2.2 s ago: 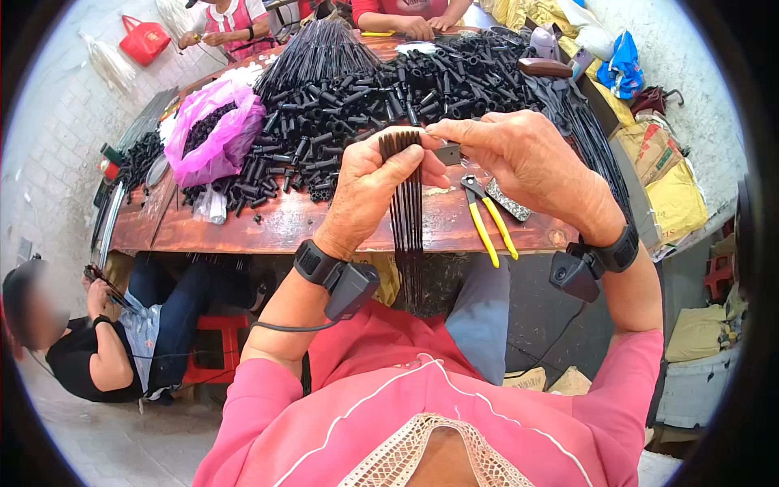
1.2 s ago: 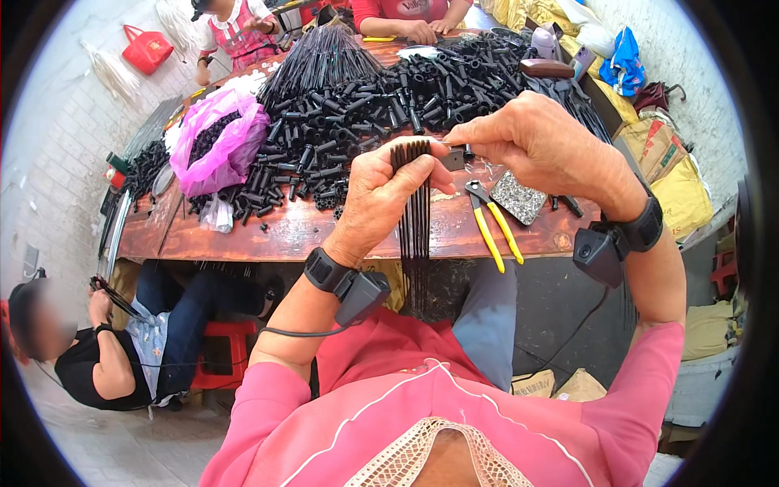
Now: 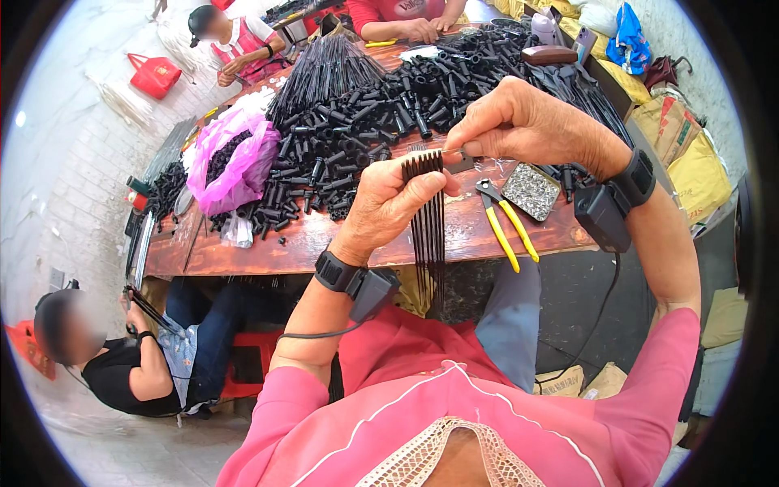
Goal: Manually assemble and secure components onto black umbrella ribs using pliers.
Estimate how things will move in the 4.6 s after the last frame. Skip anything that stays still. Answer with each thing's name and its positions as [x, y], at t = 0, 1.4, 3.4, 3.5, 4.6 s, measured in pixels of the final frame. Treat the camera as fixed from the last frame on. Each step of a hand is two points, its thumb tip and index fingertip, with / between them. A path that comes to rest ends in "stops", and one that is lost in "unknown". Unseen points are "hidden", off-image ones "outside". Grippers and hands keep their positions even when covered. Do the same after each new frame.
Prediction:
bundle of black umbrella ribs: [427, 231] [428, 230] [423, 271] [423, 271] [425, 277]
thin silver wire: [442, 152] [426, 160] [402, 330] [401, 331] [393, 387]
left hand: [441, 175]/[454, 162] [439, 174]/[450, 168] [451, 220]/[437, 177] unknown
right hand: [472, 156]/[448, 152] [476, 185]/[469, 169] [503, 123]/[503, 126] [494, 131]/[493, 133] [461, 148]/[435, 147]

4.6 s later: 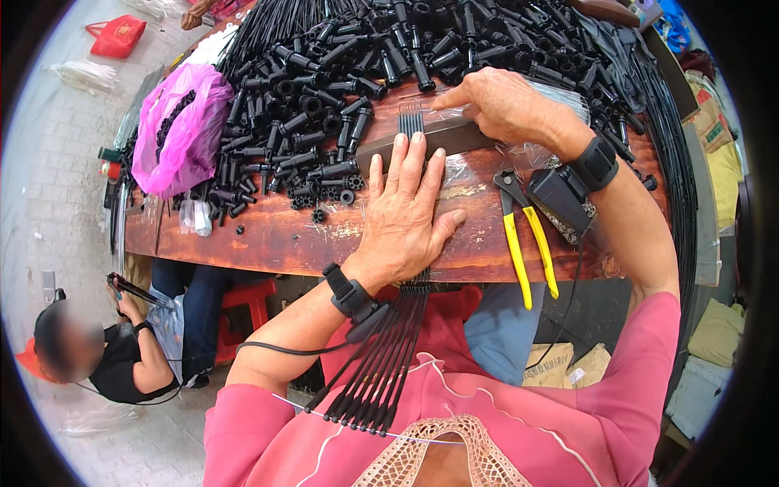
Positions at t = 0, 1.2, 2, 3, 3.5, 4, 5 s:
thin silver wire: [365, 427] [381, 423] [382, 410] [374, 397] hidden hidden hidden
thin silver wire: [424, 108] [425, 112] [429, 107] [455, 108] [429, 112] [424, 112] [416, 113]
right hand: [478, 109]/[439, 104] [477, 111]/[439, 102] [453, 91]/[452, 89] [493, 101]/[483, 98] [480, 119]/[437, 102] [478, 119]/[432, 102] [475, 105]/[430, 103]

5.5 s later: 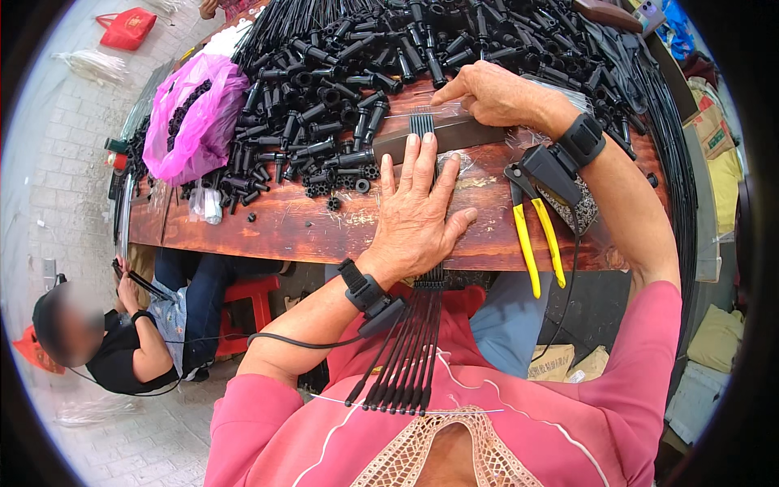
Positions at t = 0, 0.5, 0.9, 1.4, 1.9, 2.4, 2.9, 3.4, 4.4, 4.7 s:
bundle of black umbrella ribs: hidden hidden hidden hidden [408, 275] [464, 339] [359, 300] [388, 271] [407, 340] [397, 358]
thin silver wire: [426, 110] [425, 111] [424, 111] [433, 160] [445, 246] [452, 375] [398, 346] hidden hidden [390, 352]
right hand: [478, 103]/[436, 98] [476, 102]/[435, 98] [470, 102]/[431, 96] [457, 97]/[430, 75] [417, 298]/[408, 288] [363, 337]/[427, 188] [459, 254]/[457, 248] [388, 270]/[386, 230] [394, 343]/[386, 298] [399, 372]/[384, 336]

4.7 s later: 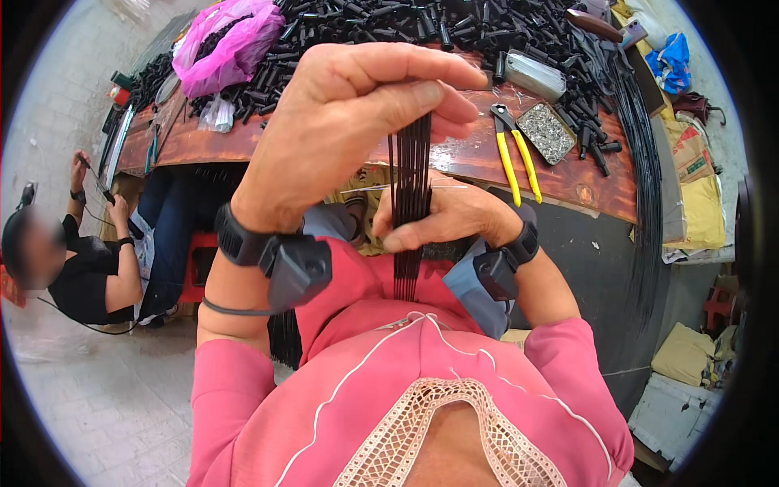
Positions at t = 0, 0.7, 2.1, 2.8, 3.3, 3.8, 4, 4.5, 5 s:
bundle of black umbrella ribs: [410, 195] [398, 271] [400, 259] [405, 246] [402, 252] [400, 257] stops
thin silver wire: hidden [402, 181] [415, 172] [413, 170] [410, 170] [413, 173] [413, 171] [409, 173] [402, 168]
thin silver wire: [404, 187] [400, 171] [417, 164] hidden hidden hidden [415, 163] [410, 166] [404, 158]
short black plastic notch: hidden hidden hidden hidden [283, 108] [290, 89] [294, 88] [324, 112] [370, 151]
black plastic runner tube: hidden hidden hidden hidden hidden hidden hidden [267, 108] [342, 163]
left hand: [438, 83]/[468, 73] [334, 132]/[380, 139] [328, 147]/[338, 140] [322, 65]/[328, 53] [291, 120]/[297, 103] [300, 89]/[295, 94] [305, 88]/[296, 93] [297, 101]/[292, 100] [358, 147]/[370, 143]
right hand: [397, 250]/[382, 224] [381, 207]/[377, 223] [391, 194]/[383, 206] [395, 191]/[389, 205] [393, 189]/[385, 207] [393, 193]/[387, 208] [391, 195]/[387, 209] [388, 196]/[382, 215] [383, 191]/[371, 196]

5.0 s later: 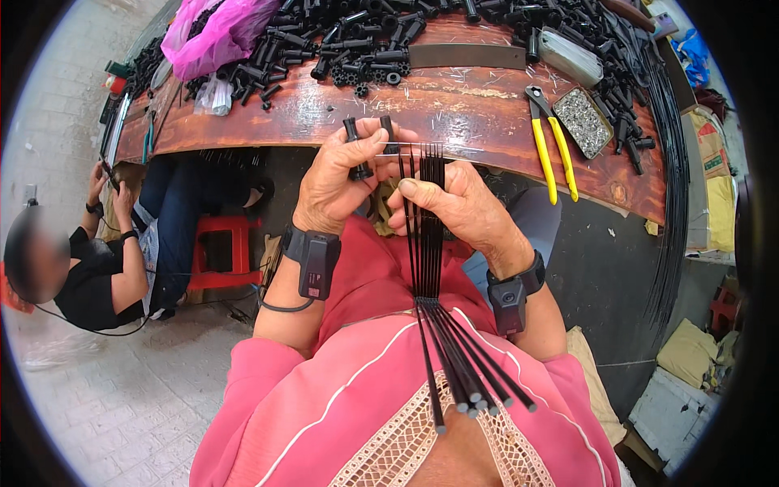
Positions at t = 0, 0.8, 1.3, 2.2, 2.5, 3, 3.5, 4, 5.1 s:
thin silver wire: [426, 156] [421, 155] [420, 155] [425, 155] [417, 153] stops
black plastic runner tube: [355, 149] [353, 145] [350, 146] [350, 165] [353, 156] [354, 163] [354, 168] [358, 170] [360, 173]
left hand: [375, 131]/[388, 125] [372, 130]/[377, 110] [374, 130]/[384, 108] [381, 157]/[392, 123] [390, 142]/[390, 130] [386, 136]/[382, 124] [378, 139]/[382, 126] [378, 139]/[390, 128] [377, 147]/[383, 119]
right hand: [405, 184]/[390, 188] [400, 183]/[389, 189] [402, 182]/[389, 185] [405, 175]/[394, 181] [394, 181]/[386, 189] [406, 167]/[411, 181] [400, 164]/[400, 185] [406, 164]/[414, 192] [408, 164]/[413, 179]

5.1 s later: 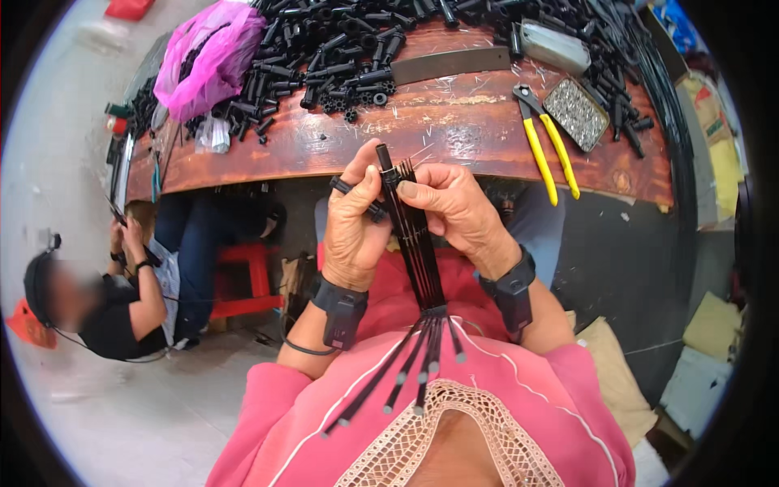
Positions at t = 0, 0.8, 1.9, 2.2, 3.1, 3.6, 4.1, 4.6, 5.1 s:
short black plastic notch: [386, 166] [402, 161] [400, 158] [404, 166] [405, 169] hidden hidden hidden hidden
black plastic runner tube: [358, 198] [365, 198] [377, 114] [391, 126] [386, 131] [386, 141] [394, 143] stops
left hand: [371, 172]/[375, 142] [389, 186]/[389, 141] [368, 107]/[390, 88] [381, 115]/[407, 96] [385, 140]/[401, 111] [392, 192]/[385, 87] [391, 179]/[410, 106] [394, 177]/[413, 103] [389, 180]/[403, 104]
right hand: [403, 185]/[411, 198] [410, 193]/[395, 163] [409, 188]/[399, 173] [407, 189]/[398, 175] [409, 186]/[400, 173] [410, 187]/[400, 175] [411, 183]/[401, 169] [412, 184]/[402, 167] [409, 188]/[399, 177]

